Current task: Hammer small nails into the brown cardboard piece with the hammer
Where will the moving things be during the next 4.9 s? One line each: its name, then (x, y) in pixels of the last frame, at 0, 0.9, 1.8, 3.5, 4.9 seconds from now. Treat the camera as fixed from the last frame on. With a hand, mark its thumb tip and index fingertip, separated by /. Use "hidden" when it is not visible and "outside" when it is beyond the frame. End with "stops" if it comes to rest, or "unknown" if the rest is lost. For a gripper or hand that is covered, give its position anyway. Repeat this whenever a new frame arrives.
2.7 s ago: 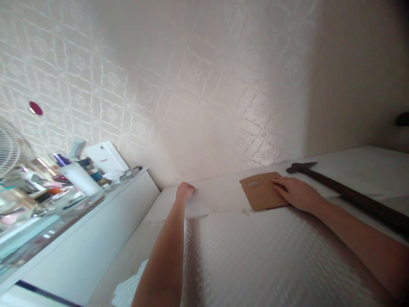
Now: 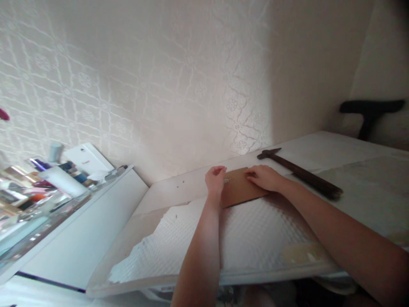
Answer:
hammer with dark wooden handle: (298, 171) (298, 171) (296, 167) (263, 161) (261, 162)
small metal nail: (226, 172) hidden hidden (223, 181) hidden
left hand: (225, 169)/(225, 168) (229, 179)/(232, 177) (230, 177)/(230, 180) (219, 172)/(224, 171) unknown
right hand: (249, 177)/(244, 175) (248, 178)/(244, 175) (283, 160)/(278, 152) (253, 164)/(244, 162) (253, 165)/(243, 162)

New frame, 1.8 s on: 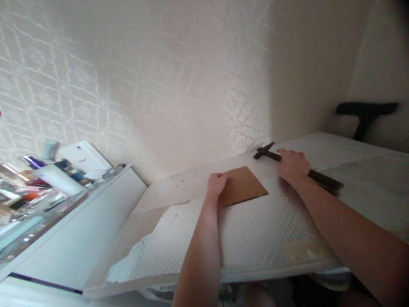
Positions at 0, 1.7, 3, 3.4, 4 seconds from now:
hammer with dark wooden handle: (295, 166) (263, 160) stops
left hand: (230, 176)/(230, 180) (219, 171)/(224, 170) unknown
right hand: (282, 160)/(277, 151) (253, 163)/(244, 161) stops

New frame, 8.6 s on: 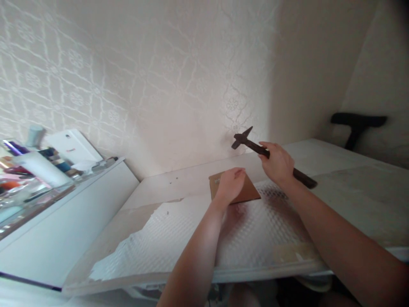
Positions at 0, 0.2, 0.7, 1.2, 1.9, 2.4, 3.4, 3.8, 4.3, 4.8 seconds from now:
hammer with dark wooden handle: (271, 157) (258, 164) (238, 167) (224, 165) (243, 158) (243, 164) stops
brown cardboard piece: (235, 187) (235, 187) (235, 187) (235, 187) (232, 176) (225, 171) stops
right hand: (262, 154)/(259, 144) (249, 163)/(245, 151) (237, 171)/(229, 160) (229, 176)/(229, 176) (245, 165)/(247, 163) (245, 171)/(245, 169) (244, 172)/(245, 169) (243, 172)/(244, 169) stops

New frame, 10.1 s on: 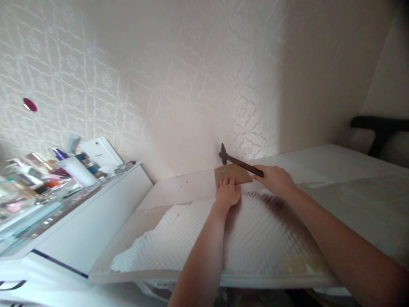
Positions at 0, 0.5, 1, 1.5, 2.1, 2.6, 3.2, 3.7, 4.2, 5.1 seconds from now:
hammer with dark wooden handle: (251, 169) (251, 169) (252, 171) (251, 170) (251, 170) (252, 171) (251, 168) (256, 166) (259, 169) (260, 177)
right hand: (253, 176)/(253, 170) (253, 176)/(252, 171) (254, 177)/(253, 172) (253, 177)/(253, 172) (254, 177)/(252, 172) (254, 177)/(253, 173) (254, 175)/(253, 169) (255, 172)/(256, 166) (257, 174)/(260, 174) (256, 182)/(267, 182)

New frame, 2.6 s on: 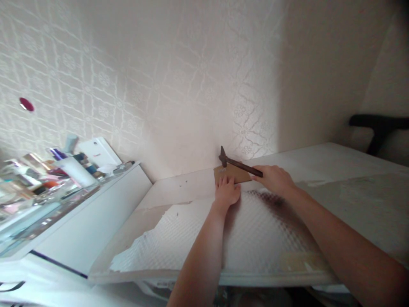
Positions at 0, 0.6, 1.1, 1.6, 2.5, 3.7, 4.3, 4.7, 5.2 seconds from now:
hammer with dark wooden handle: (251, 170) (251, 168) (255, 165) (259, 168) (259, 176) (260, 182) stops
small metal nail: (180, 185) (180, 185) (180, 185) (180, 185) (180, 185) (180, 185) (181, 185) (186, 176) (227, 162)
right hand: (253, 176)/(252, 172) (253, 175)/(252, 168) (255, 171)/(256, 165) (256, 173)/(259, 173) (255, 181)/(266, 181) (266, 172)/(263, 172) stops

